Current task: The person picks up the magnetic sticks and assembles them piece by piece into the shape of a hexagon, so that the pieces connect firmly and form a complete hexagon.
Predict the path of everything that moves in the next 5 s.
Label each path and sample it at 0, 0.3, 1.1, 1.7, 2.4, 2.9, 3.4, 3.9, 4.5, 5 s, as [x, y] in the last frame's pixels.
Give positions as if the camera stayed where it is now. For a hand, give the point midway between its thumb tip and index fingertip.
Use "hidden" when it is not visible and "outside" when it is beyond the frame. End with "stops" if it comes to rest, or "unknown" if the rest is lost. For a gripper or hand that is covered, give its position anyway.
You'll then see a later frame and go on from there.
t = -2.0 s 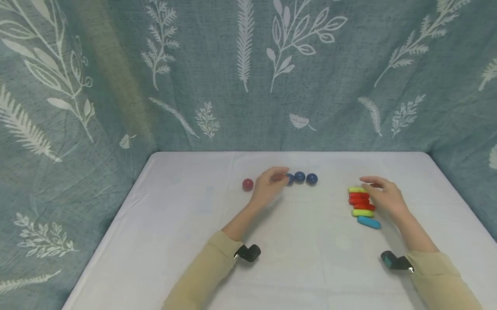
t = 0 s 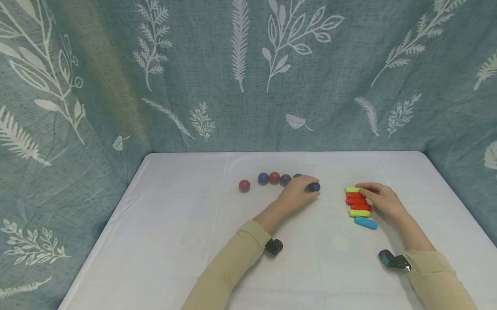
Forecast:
dark blue magnetic ball: [315, 187] [315, 192] [298, 208] [268, 226] [250, 238] stops
yellow magnetic stick: [353, 190] [353, 190] [353, 190] [353, 190] [353, 190] [353, 189] [351, 186] [348, 182] [313, 200] [284, 227]
left hand: [307, 186] [308, 191] [291, 205] [264, 225] [247, 236] [245, 241] stops
right hand: [345, 186] [345, 186] [344, 186] [344, 187] [344, 187] [344, 187] [343, 186] [338, 183] [306, 199] [278, 224]

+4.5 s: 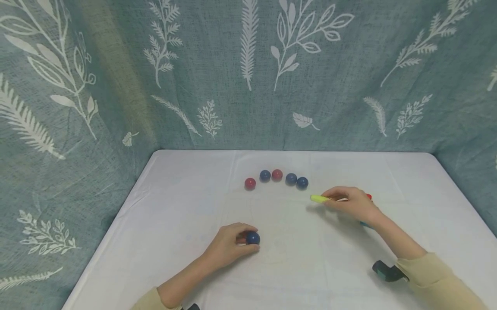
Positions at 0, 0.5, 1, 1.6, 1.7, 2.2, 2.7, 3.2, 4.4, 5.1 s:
yellow magnetic stick: [319, 199] [290, 225] [274, 235] stops
dark blue magnetic ball: [303, 183] [303, 183] [303, 183] [303, 183] [303, 183] [303, 183] [303, 183] [302, 183] [290, 220] [287, 227]
right hand: [312, 198] [283, 222] [268, 231] [266, 232] [266, 232] [265, 233] [291, 184] [290, 181] [278, 219] [274, 228]

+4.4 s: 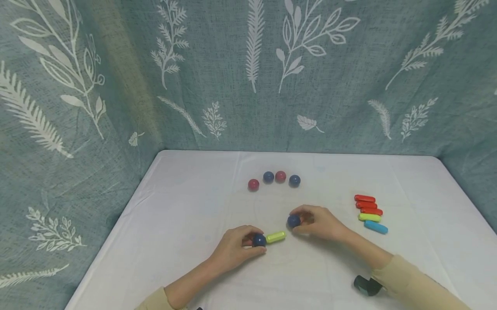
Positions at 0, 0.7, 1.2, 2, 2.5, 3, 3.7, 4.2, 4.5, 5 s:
dark blue magnetic ball: [294, 221] [290, 228] [291, 229] [291, 229] [291, 231] [291, 231] [290, 230] [286, 229] [282, 228] [282, 228]
red magnetic stick: [365, 198] [365, 198] [365, 198] [365, 198] [362, 194] [326, 209] [308, 223] [303, 225] stops
left hand: [255, 239] [255, 239] [274, 230] [280, 229] stops
right hand: [281, 220] [278, 229] [280, 228] [350, 192] [347, 193] [313, 208] [293, 223] [288, 225] [286, 224] [285, 208]

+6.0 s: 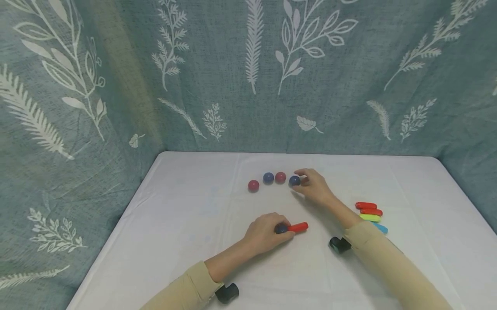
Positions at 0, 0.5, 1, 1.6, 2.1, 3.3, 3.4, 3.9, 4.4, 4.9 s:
red magnetic stick: [298, 227] [299, 227] [298, 228] [294, 227] [292, 225] [290, 225] [290, 225] [289, 226] [287, 227] [285, 227]
dark blue magnetic ball: [294, 182] [294, 181] [297, 184] [305, 205] [307, 220] [302, 223] [303, 223] [302, 223] [299, 224] [298, 225]
left hand: [281, 228] [281, 229] [280, 230] [277, 228] [275, 228] [289, 222] stops
right hand: [283, 179] [282, 180] [283, 183] [291, 205] [294, 220] [291, 222] [291, 222] [318, 205] [352, 200] [349, 202]

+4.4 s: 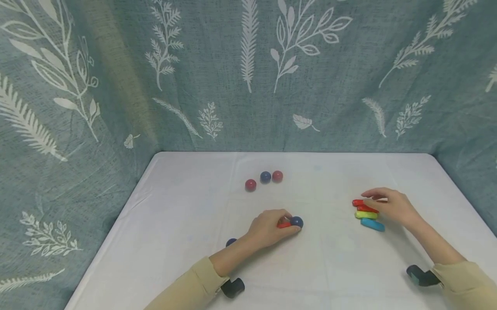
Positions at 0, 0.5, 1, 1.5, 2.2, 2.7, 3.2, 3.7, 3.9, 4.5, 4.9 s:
dark blue magnetic ball: [231, 243] [230, 243] [229, 243] [229, 244] [227, 244] [225, 244] [220, 246] [217, 248] stops
dark blue magnetic ball: [297, 222] [296, 223] [294, 223] [293, 223] [293, 223] [291, 224] [286, 222] [282, 222] stops
red magnetic stick: [361, 203] [359, 201] [353, 197] [331, 204] [310, 220] [307, 222] [301, 222] [297, 222] stops
right hand: [349, 197] [346, 199] [339, 196] [316, 202] [295, 219] [292, 221] [287, 220] [283, 200] [280, 191] [269, 175] [265, 175]

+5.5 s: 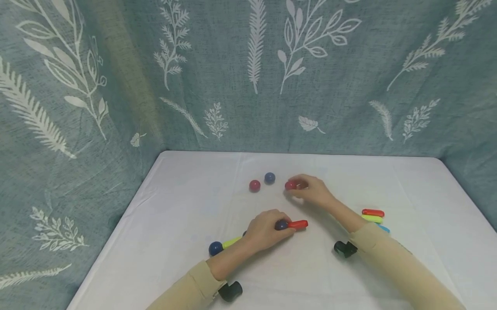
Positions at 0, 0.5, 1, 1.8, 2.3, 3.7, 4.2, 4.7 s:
dark blue magnetic ball: [216, 249] [213, 250] [211, 250] [210, 250] [209, 252] [207, 253] [204, 254] [194, 255]
yellow magnetic stick: [231, 242] [229, 243] [227, 242] [226, 243] [226, 245] [224, 246] [221, 247] [211, 247]
dark blue magnetic ball: [245, 233] [242, 233] [240, 233] [243, 235] [243, 236] [240, 238] [237, 238] [228, 240]
dark blue magnetic ball: [281, 225] [279, 223] [276, 222] hidden hidden hidden hidden [256, 227]
red magnetic ball: [291, 186] [307, 207] [309, 214] [307, 217] [307, 221] [304, 222] [301, 222] [293, 220]
red magnetic stick: [373, 213] [373, 213] [373, 213] [373, 213] hidden [329, 217] [318, 221] [310, 220]
left hand: [282, 225] [279, 223] [277, 222] [292, 217] stops
right hand: [278, 186] [294, 206] [295, 213] [296, 215] [338, 202] [313, 216] [302, 219] [295, 218]

